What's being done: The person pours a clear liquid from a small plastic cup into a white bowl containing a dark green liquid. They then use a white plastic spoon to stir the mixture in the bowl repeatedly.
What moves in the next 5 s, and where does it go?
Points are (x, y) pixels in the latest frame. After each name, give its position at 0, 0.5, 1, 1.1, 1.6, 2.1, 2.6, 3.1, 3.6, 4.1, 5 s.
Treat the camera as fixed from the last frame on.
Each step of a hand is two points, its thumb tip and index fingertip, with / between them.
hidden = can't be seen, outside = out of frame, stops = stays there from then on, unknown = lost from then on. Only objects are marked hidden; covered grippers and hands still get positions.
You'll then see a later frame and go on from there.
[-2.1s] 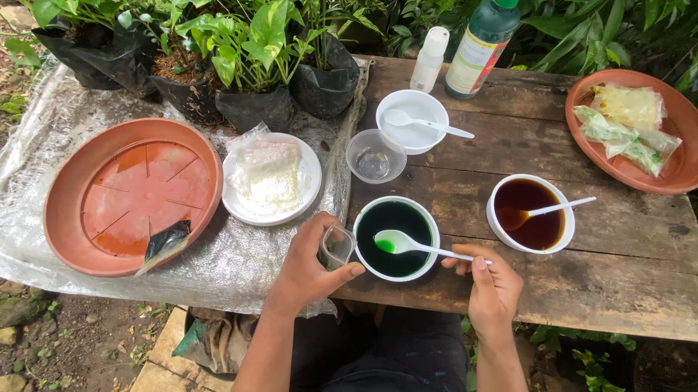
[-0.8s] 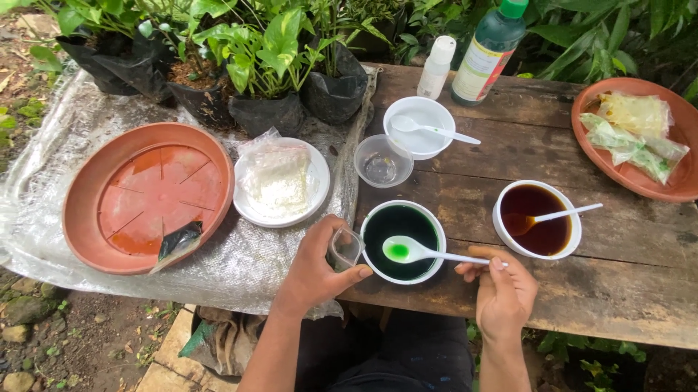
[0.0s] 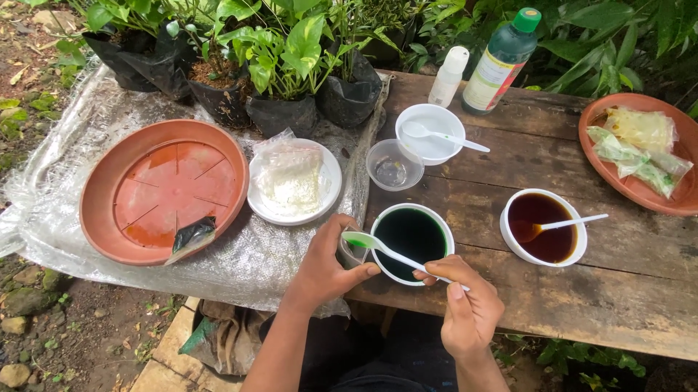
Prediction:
white plastic spoon: (395, 256) (439, 242) (446, 254) (444, 256) (440, 263) (440, 269) (441, 267) (454, 249) (406, 243) (387, 259) hidden
right hand: (452, 283)/(427, 268) (495, 262)/(475, 249) (499, 266)/(478, 256) (498, 267)/(476, 256) (493, 268)/(472, 260) (493, 269)/(470, 264) (499, 264)/(475, 261) (516, 260)/(491, 252) (465, 257)/(440, 248) (434, 292)/(412, 276) unknown

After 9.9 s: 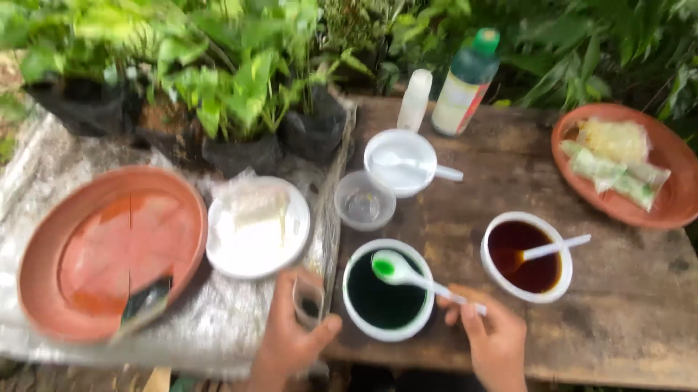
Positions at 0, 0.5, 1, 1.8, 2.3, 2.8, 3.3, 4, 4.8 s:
small clear plastic pouch: (308, 303) (306, 302) (305, 302) (292, 313) (300, 305) (303, 293) (306, 283) (299, 310) (314, 308)

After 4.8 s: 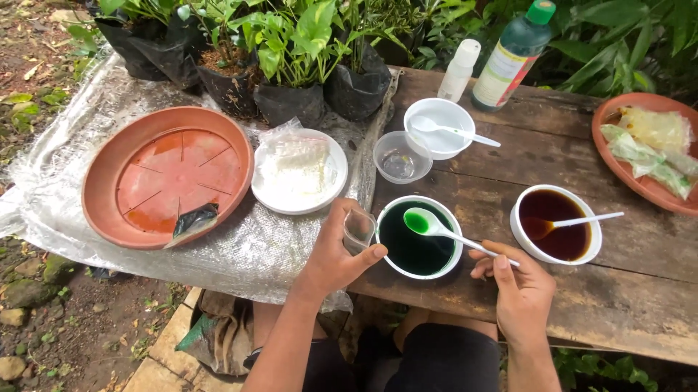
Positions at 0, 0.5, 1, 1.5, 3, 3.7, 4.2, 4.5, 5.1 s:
white plastic spoon: (454, 235) (436, 234) (409, 244) (453, 234) (441, 254) (444, 258) (440, 263) stops
right hand: (497, 255)/(485, 243) (488, 264)/(473, 248) (458, 277)/(440, 261) (500, 247)/(484, 240) (492, 259)/(476, 253) (494, 265)/(478, 257) (492, 266)/(475, 261) stops

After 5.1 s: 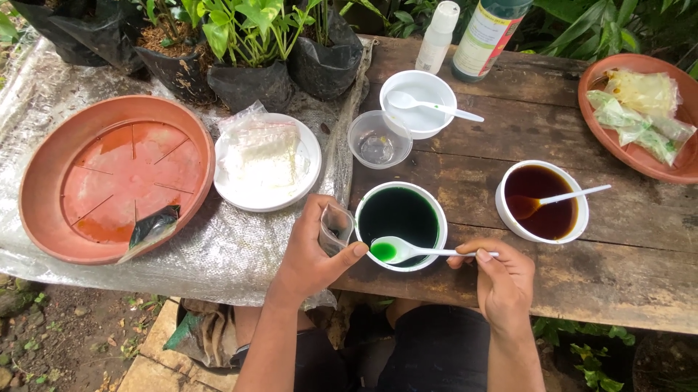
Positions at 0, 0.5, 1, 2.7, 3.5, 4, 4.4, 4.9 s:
white plastic spoon: (426, 252) (433, 242) (397, 230) (422, 223) (422, 223) (422, 223) (424, 226) (417, 211)
right hand: (480, 251)/(461, 248) (490, 247)/(471, 241) (460, 244)/(434, 238) unknown

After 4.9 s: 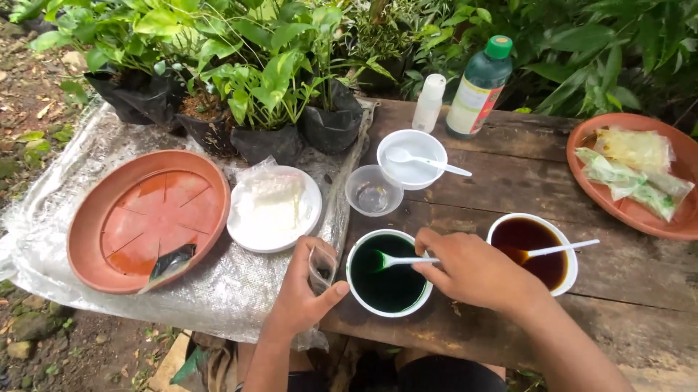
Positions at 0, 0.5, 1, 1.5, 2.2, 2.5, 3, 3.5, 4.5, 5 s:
white plastic spoon: (404, 260) (399, 248) (406, 248) (404, 247) (404, 246) (406, 247) (381, 245) (362, 254) (387, 239) (408, 255)
right hand: (416, 269)/(425, 262) (409, 244)/(425, 249) (414, 241)/(428, 241) (413, 239)/(429, 240) (412, 239)/(427, 240) (416, 236)/(427, 240) (395, 244)/(406, 250) (378, 256)/(384, 256) (399, 241)/(412, 248) (416, 242)/(437, 252)

